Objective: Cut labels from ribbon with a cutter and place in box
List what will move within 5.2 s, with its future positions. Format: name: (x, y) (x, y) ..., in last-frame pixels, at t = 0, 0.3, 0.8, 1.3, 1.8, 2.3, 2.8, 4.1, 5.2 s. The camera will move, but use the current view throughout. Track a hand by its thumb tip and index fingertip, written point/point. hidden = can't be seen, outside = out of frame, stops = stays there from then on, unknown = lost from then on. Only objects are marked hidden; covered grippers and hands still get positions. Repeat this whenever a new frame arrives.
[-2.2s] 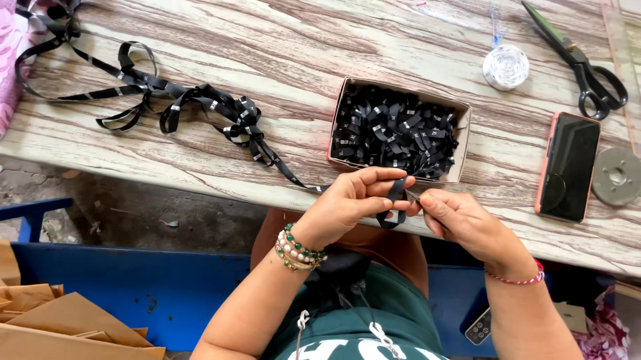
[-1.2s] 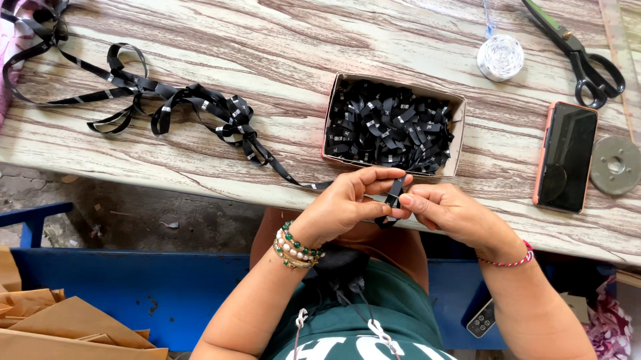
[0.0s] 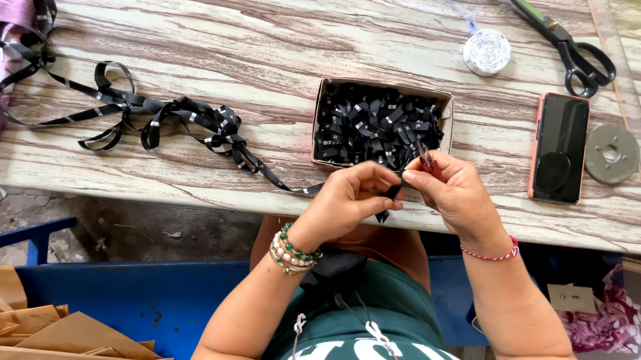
small red thread snips: (427, 162) (422, 179) (395, 198) (396, 198) (423, 176) (428, 161) (426, 176) (414, 183) (413, 188)
left hand: (391, 203)/(400, 168) (383, 207)/(394, 173) (384, 210)/(396, 173) (387, 211)/(400, 175) (382, 181)/(393, 129) (392, 205)/(401, 162) (391, 210)/(400, 170) (390, 196)/(390, 142) (388, 210)/(398, 176)
right hand: (406, 172)/(406, 171) (426, 176)/(412, 196) (396, 184)/(415, 227) (395, 194)/(404, 223) (431, 175)/(420, 199) (407, 171)/(407, 173) (430, 175)/(417, 191) (422, 179)/(413, 204) (423, 180)/(413, 205)

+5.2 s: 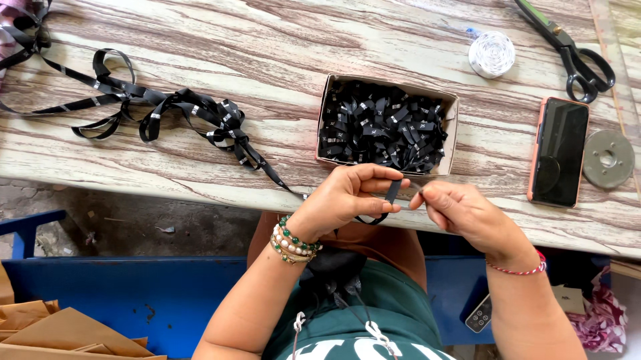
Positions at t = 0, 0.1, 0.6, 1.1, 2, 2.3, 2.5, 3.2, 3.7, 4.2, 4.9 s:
small red thread snips: (418, 188) (413, 196) (401, 199) (409, 186) (437, 160) (431, 165) (413, 188) (405, 185) (399, 199) (405, 189) (400, 190)
left hand: (393, 209)/(403, 175) (393, 209)/(404, 174) (394, 211)/(408, 177) (394, 203)/(399, 153) (395, 206)/(402, 163) (393, 205)/(403, 170) (390, 204)/(399, 167) stops
right hand: (428, 180)/(417, 205) (420, 185)/(416, 216) (403, 189)/(420, 223) (416, 184)/(412, 211) (414, 167)/(414, 170) (431, 170)/(421, 181) (423, 179)/(414, 208) (409, 172)/(416, 210) (395, 193)/(415, 226) (406, 173)/(419, 216) (401, 177)/(420, 219)

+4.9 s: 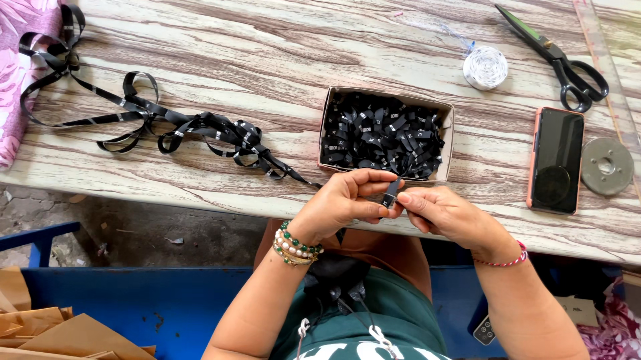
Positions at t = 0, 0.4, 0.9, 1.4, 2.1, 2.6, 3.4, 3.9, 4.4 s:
long black label ribbon: (210, 125) (210, 125) (210, 125) (211, 125) (212, 131) (216, 139) (215, 137) (216, 137) (222, 144)
small red thread snips: (398, 198) (399, 197) (397, 200) (405, 192) (425, 170) (411, 193) (393, 203) (418, 181) (424, 168)
right hand: (398, 186)/(417, 225) (403, 185)/(421, 226) (400, 191)/(412, 224) (412, 188)/(409, 215) (404, 180)/(404, 180) (423, 185)/(410, 207) (395, 197)/(406, 226) (421, 181)/(411, 198) (404, 177)/(404, 177)

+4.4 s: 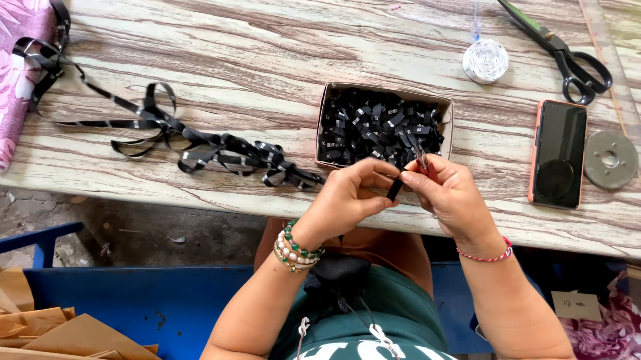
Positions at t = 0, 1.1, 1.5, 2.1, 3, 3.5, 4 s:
long black label ribbon: (218, 142) (225, 151) (227, 150) (223, 150) (217, 160) (231, 170) (237, 169)
small red thread snips: (424, 164) (394, 201) (395, 200) (420, 181) (468, 167) (445, 148) hidden
cardboard box of black labels: (385, 129) (385, 129) (385, 129) (385, 129) (385, 129) (385, 129) (357, 131)
left hand: (390, 204)/(399, 166) (389, 215)/(401, 179) (394, 213)/(404, 173) (391, 200)/(406, 148) (299, 178)/(306, 169) (327, 189)/(328, 172) (332, 194)/(328, 174)
right hand: (403, 173)/(403, 173) (397, 192)/(415, 227) (399, 194)/(404, 222) (398, 191)/(396, 186) (460, 169)/(468, 152) (408, 185)/(409, 164) (421, 165)/(418, 161)

